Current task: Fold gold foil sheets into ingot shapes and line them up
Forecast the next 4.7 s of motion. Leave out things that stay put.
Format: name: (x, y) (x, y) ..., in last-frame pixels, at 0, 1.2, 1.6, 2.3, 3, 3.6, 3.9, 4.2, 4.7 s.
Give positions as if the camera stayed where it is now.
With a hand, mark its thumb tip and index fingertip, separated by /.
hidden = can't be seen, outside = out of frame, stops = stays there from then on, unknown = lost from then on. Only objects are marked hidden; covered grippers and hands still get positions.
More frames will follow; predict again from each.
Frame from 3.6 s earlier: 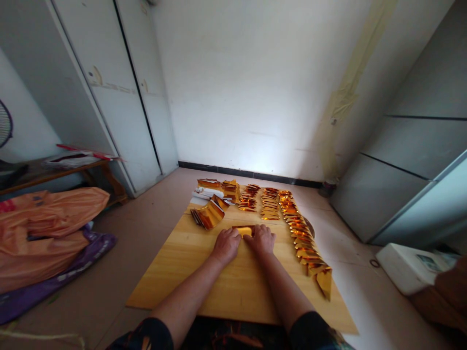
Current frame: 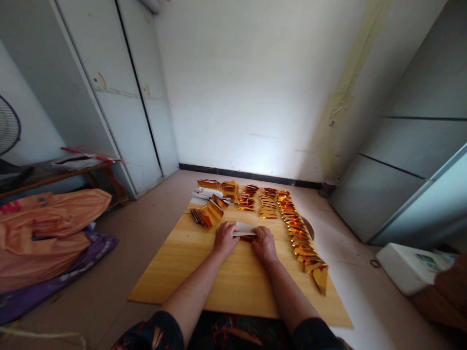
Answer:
left hand: (236, 237)/(238, 232) (233, 240)/(238, 240) (239, 240)/(244, 236) (244, 240)/(247, 239) (243, 244)/(245, 238) (243, 245)/(244, 243) (242, 245)/(241, 245) (240, 243)/(241, 240) (241, 243)/(245, 243)
right hand: (256, 241)/(252, 232) (258, 242)/(252, 243) (253, 239)/(254, 239) (249, 235)/(248, 236) (253, 234)/(251, 224) (254, 230)/(249, 225) (250, 237)/(246, 236) (250, 240)/(246, 239) (251, 240)/(248, 240)

